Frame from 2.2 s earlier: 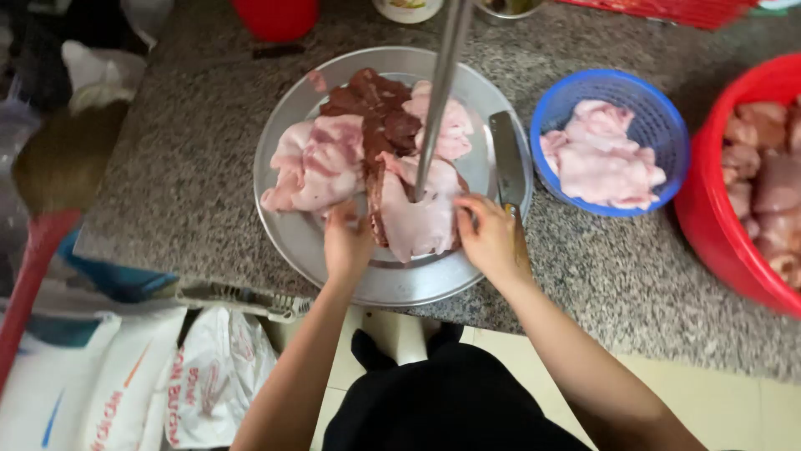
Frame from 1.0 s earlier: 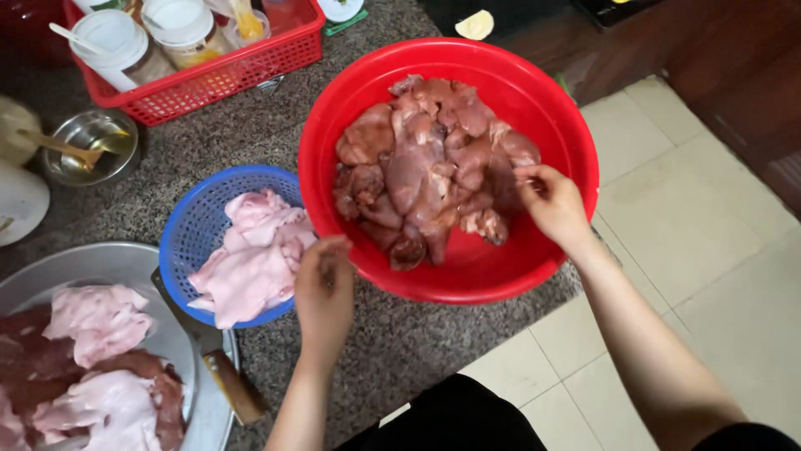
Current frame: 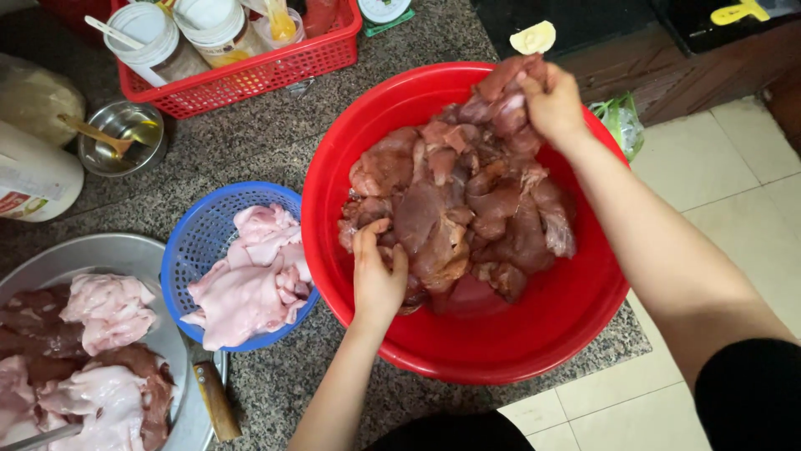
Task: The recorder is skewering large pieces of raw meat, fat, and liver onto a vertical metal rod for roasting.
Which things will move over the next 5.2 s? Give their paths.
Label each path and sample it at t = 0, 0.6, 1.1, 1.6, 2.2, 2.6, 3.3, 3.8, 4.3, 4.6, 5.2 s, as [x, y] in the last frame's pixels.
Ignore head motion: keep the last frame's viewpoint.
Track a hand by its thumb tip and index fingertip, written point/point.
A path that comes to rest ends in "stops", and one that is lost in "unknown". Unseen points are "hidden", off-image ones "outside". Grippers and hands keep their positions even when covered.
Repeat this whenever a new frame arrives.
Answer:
large raw meat slab: [501, 125] [499, 153] [319, 251] hidden hidden hidden hidden hidden hidden hidden hidden
ragged dark red meat slice: [48, 333] [48, 333] [48, 333] [48, 333] [48, 333] [48, 333] [47, 327] [8, 326] outside outside outside
left hand: [397, 253]/[384, 224] [423, 263]/[406, 215] [243, 331]/[255, 304] [129, 431]/[136, 404] outside outside outside outside outside outside outside
right hand: [522, 79]/[518, 76] [478, 117]/[460, 118] [290, 233]/[269, 221] unknown

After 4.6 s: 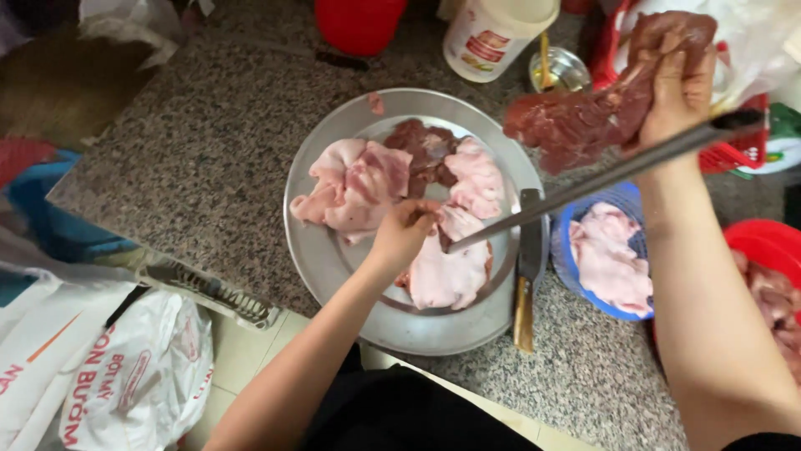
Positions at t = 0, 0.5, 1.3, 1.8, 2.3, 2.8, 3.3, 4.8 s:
ragged dark red meat slice: [601, 110] [735, 288] [751, 311] [737, 171] [662, 136] [512, 202] [463, 236] [473, 253]
left hand: [431, 220]/[440, 213] [632, 322]/[629, 324] [675, 304]/[663, 248] [721, 101]/[726, 51] [650, 50]/[651, 36] [532, 160]/[543, 151] [508, 219]/[506, 209] [464, 274]/[452, 254]
right hand: [673, 50]/[671, 41] outside/[782, 246] outside outside [800, 76]/[752, 56] [567, 218]/[531, 200] [499, 265]/[497, 266] [500, 274]/[509, 271]

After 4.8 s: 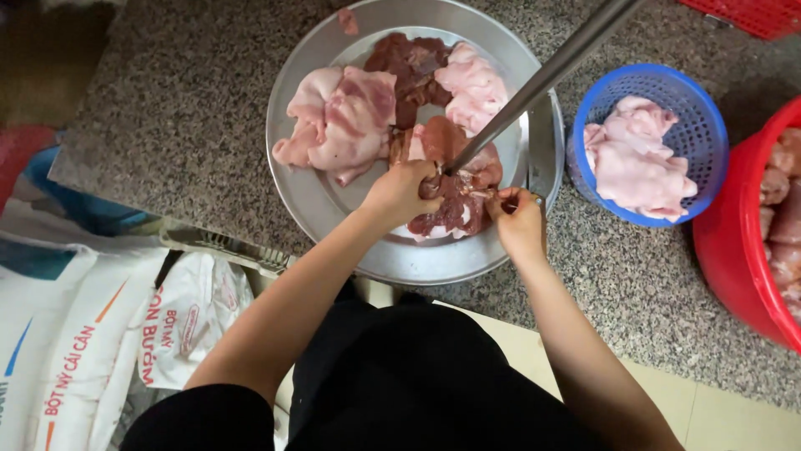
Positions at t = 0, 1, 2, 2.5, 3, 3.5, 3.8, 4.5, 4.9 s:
thin pale pink fat sheet: [638, 123] [638, 123] [638, 123] [638, 123] [638, 123] [638, 123] [638, 123] [659, 122] [712, 116]
left hand: [441, 206]/[426, 187] [415, 195]/[400, 192] [435, 163]/[444, 129] [417, 154]/[403, 130] [435, 187]/[439, 158] [448, 207]/[447, 172] [438, 186]/[439, 165] [409, 217]/[414, 199] [410, 236]/[413, 224]
right hand: [487, 201]/[499, 196] [501, 190]/[508, 178] [494, 145]/[500, 134] [490, 149]/[493, 144] [458, 191]/[462, 156] [458, 198]/[470, 163] [556, 177]/[557, 161] [661, 130]/[658, 111] [698, 111]/[698, 113]

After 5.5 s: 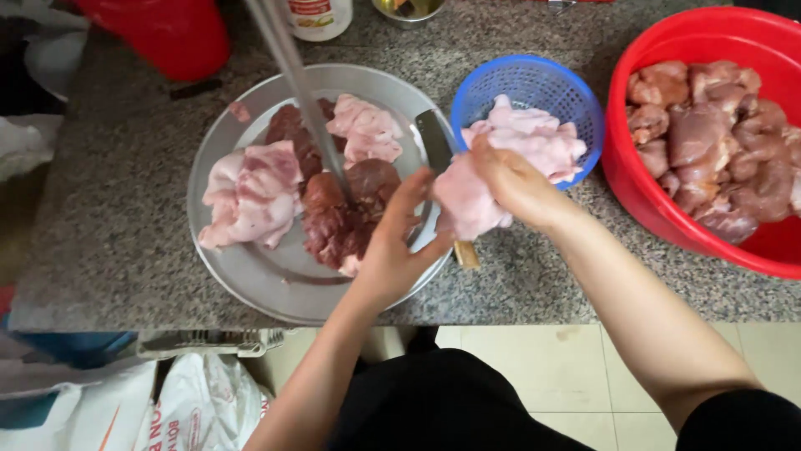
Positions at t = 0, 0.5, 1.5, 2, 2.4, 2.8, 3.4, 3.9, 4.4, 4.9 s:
thin pale pink fat sheet: [469, 194] [394, 239] [277, 259] [253, 190] [183, 52] [267, 78] [354, 224] [338, 217] [334, 209] [343, 231]
left hand: [454, 239]/[429, 180] [355, 232]/[363, 227] [248, 252]/[281, 246] [124, 189]/[125, 159] outside [148, 43]/[158, 30] [306, 215]/[305, 207] [285, 197]/[283, 190] [321, 242]/[321, 234] [262, 280]/[265, 265]
right hand: [479, 146]/[460, 182] [409, 228]/[402, 210] [282, 292]/[295, 285] [324, 178]/[324, 176] outside [303, 14]/[303, 25] [344, 199]/[347, 199] [355, 174]/[357, 177] [370, 221]/[365, 209] [357, 182]/[356, 181]

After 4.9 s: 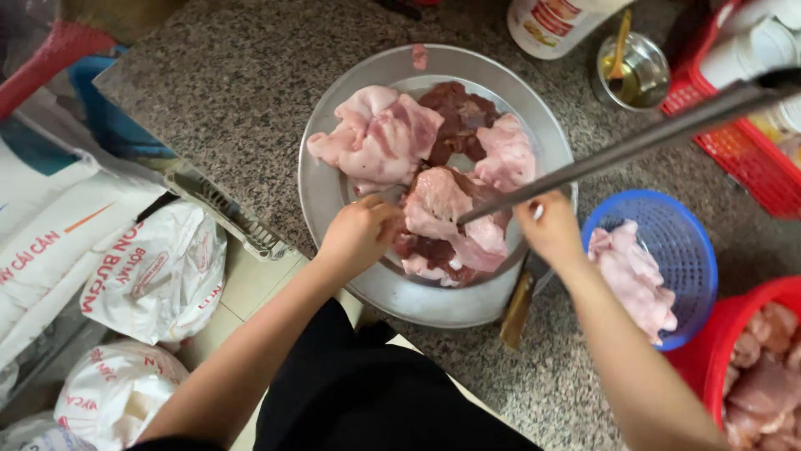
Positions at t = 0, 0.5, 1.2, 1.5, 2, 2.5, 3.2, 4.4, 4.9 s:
thick dark red meat piece: [456, 119] [465, 122] [514, 89] [627, 140] [593, 392] [561, 406] [698, 231] [481, 254] [483, 253]
left hand: [389, 232]/[400, 221] [295, 218]/[308, 205] [322, 199]/[337, 192] [363, 248]/[381, 243] [495, 367]/[511, 368] [506, 346]/[523, 363] [701, 105]/[701, 103] [523, 242]/[512, 229] [469, 226]/[505, 207]
right hand: [513, 205]/[512, 203] [456, 111]/[471, 90] [532, 63]/[535, 48] [695, 100]/[700, 90] [663, 366]/[655, 341] [729, 422]/[737, 391] outside [496, 290]/[497, 294] [474, 257]/[499, 310]

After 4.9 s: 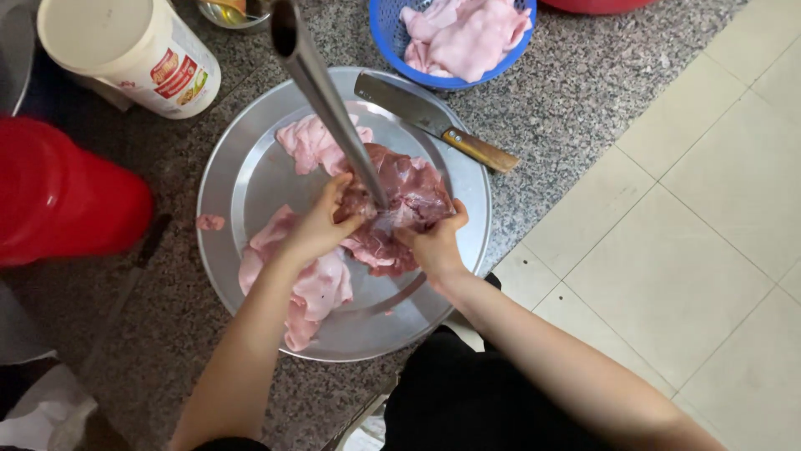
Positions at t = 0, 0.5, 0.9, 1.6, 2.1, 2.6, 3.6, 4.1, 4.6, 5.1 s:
thick dark red meat piece: [394, 207] [394, 208] [396, 208] [395, 205] [395, 214] [393, 219] [406, 230] [392, 230] stops
folded pile of pink pork skin: [300, 276] [300, 276] [300, 276] [300, 276] [300, 276] [300, 276] [300, 276] [288, 291] [268, 193] [270, 203]
left hand: [363, 221]/[349, 178] [354, 204]/[351, 167] [361, 223]/[363, 211] [362, 248]/[352, 226] [378, 245]/[370, 247] [359, 264]/[368, 267] [380, 242]/[342, 252] [293, 288]/[290, 306] [279, 183]/[253, 205] [328, 244]/[305, 236]
right hand: [395, 226]/[454, 202] [412, 244]/[450, 218] [407, 246]/[400, 218] [429, 240]/[418, 215] [479, 208]/[472, 199] [424, 176]/[431, 177] [393, 201]/[373, 175] [452, 191]/[445, 165] [495, 192]/[487, 169] [416, 142]/[411, 133]

